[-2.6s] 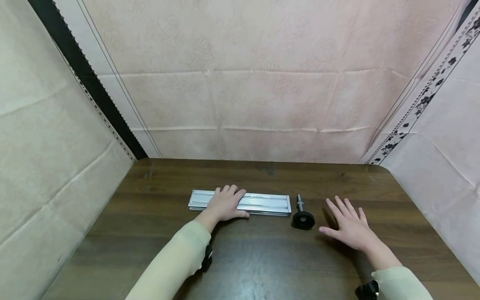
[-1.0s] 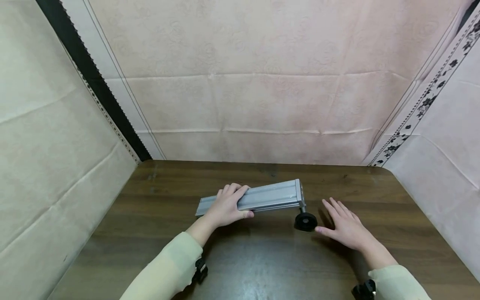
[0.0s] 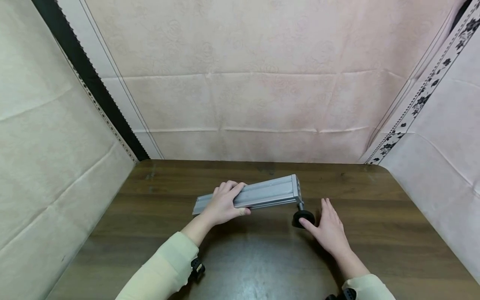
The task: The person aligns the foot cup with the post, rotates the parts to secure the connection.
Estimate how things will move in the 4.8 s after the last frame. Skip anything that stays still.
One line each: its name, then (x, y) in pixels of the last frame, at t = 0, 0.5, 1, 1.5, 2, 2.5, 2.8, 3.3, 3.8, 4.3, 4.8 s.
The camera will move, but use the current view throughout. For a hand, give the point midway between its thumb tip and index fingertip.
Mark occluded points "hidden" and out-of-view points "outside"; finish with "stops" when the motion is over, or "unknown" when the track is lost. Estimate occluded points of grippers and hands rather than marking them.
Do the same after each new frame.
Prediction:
black foot cup with threaded stem: (303, 217) (303, 217) (303, 217) (303, 217) (302, 214) (304, 213) (305, 213) (315, 207) (325, 197) (333, 196) (337, 199)
right hand: (311, 208) (305, 212) (303, 214) (299, 213) (301, 213) (304, 212) (304, 211) (313, 206) (323, 196) (332, 194) (335, 196)

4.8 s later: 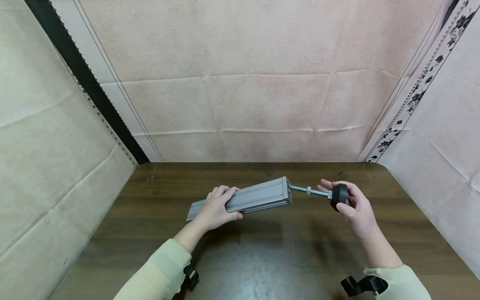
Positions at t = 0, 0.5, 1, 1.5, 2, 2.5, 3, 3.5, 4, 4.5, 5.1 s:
black foot cup with threaded stem: (333, 196) (331, 195) (331, 194) (330, 193) (330, 191) (329, 187) (330, 187) (328, 186) stops
right hand: (332, 193) (329, 192) (328, 190) (327, 190) (327, 188) (326, 185) (327, 184) (326, 183) (323, 181) stops

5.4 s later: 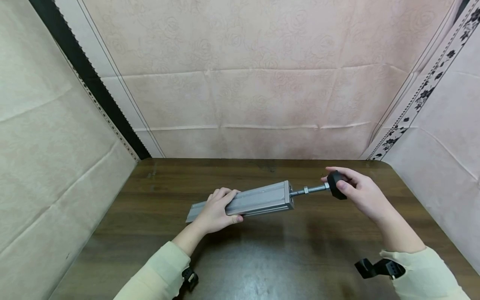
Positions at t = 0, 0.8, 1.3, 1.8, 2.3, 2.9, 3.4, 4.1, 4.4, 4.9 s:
right hand: (328, 174) (338, 187) (336, 189) (334, 184) (332, 179) (332, 179) (336, 191) (333, 191) (334, 190) (334, 184)

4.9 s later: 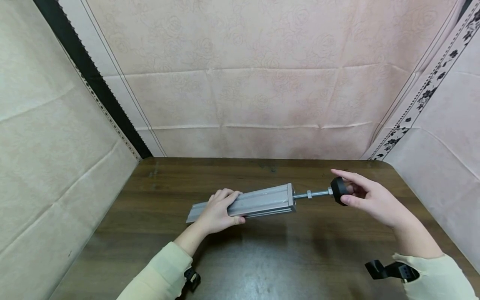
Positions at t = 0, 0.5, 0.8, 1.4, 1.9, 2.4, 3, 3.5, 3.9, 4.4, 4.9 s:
right hand: (335, 184) (334, 181) (339, 185) (337, 190) (336, 186) (333, 182) (334, 183) (335, 183) (336, 187) (344, 193) (342, 193)

